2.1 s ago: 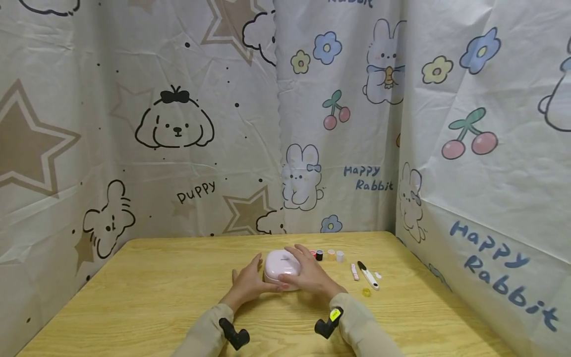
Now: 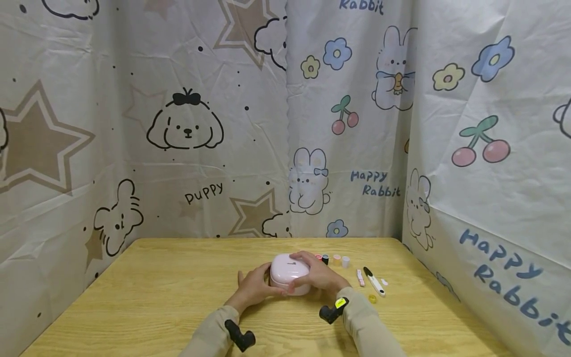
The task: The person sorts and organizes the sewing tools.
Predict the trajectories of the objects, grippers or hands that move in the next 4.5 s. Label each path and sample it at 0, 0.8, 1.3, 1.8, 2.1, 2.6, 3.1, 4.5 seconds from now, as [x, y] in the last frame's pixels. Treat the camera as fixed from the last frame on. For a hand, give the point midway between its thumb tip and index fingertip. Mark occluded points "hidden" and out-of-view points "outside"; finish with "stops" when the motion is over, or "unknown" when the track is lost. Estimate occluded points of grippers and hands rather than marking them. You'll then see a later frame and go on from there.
right hand: [288, 268] [289, 265] [289, 263] [289, 260] [289, 258] [290, 255] [292, 253] [299, 243]

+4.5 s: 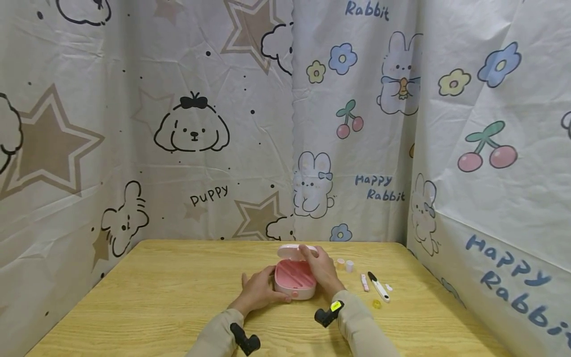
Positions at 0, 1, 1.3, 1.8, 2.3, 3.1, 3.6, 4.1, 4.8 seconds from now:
right hand: [303, 246] [307, 238] stops

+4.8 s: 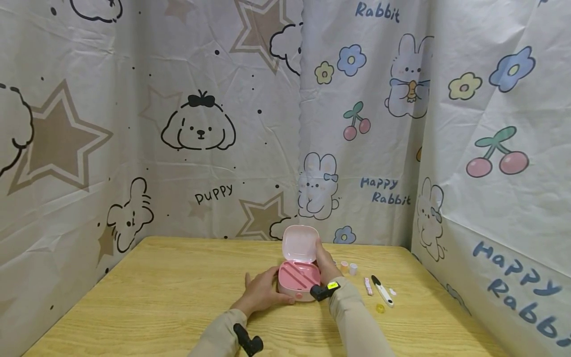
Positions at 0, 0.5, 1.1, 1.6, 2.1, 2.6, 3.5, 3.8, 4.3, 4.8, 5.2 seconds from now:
right hand: [312, 241] [314, 240] [318, 242] [324, 235] [319, 231] [305, 246] [293, 270] [293, 272] [295, 272] stops

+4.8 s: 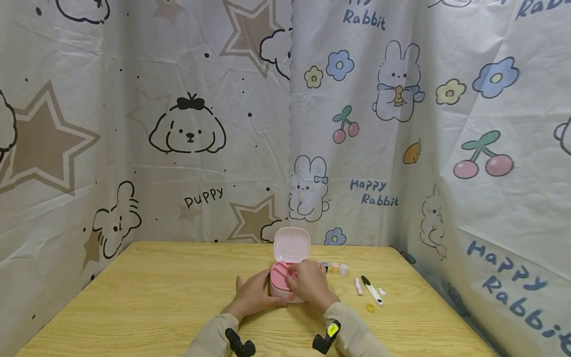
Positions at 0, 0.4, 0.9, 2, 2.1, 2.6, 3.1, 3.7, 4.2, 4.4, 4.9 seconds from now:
dark pink insert tray: [285, 276] [286, 274] [288, 272] [306, 261] [308, 261] [320, 265] [329, 274] [332, 285] [333, 291] stops
right hand: [286, 271] [287, 270] [291, 266] [308, 258] [310, 257] [321, 259] [325, 266] [327, 276] [328, 282] stops

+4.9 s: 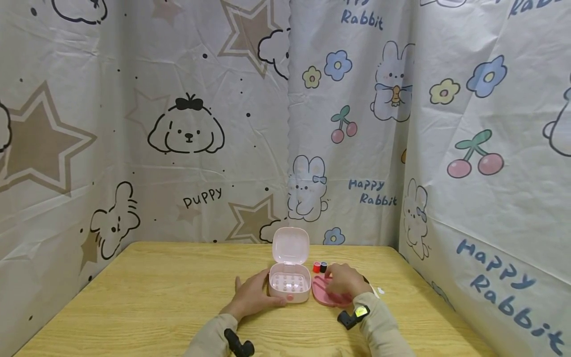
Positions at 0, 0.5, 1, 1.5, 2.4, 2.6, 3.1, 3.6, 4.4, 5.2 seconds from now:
right hand: [326, 281] [326, 281] [330, 273] [342, 260] [338, 264] [339, 264] [340, 265] [341, 264] [340, 259] [335, 254]

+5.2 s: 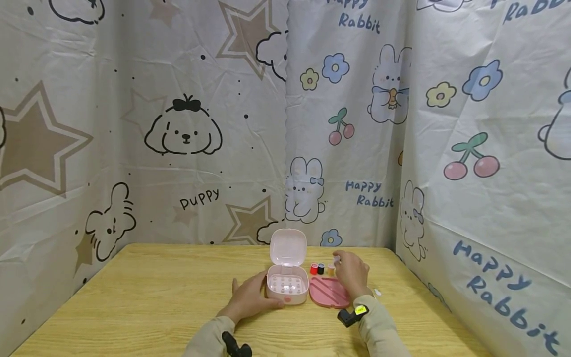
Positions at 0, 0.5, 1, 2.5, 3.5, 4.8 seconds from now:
white thread spool: [337, 260] [329, 256] [321, 255] [301, 266] [298, 273] [300, 275]
right hand: [332, 256] [323, 253] [317, 252] [297, 264] [296, 271] [296, 273]

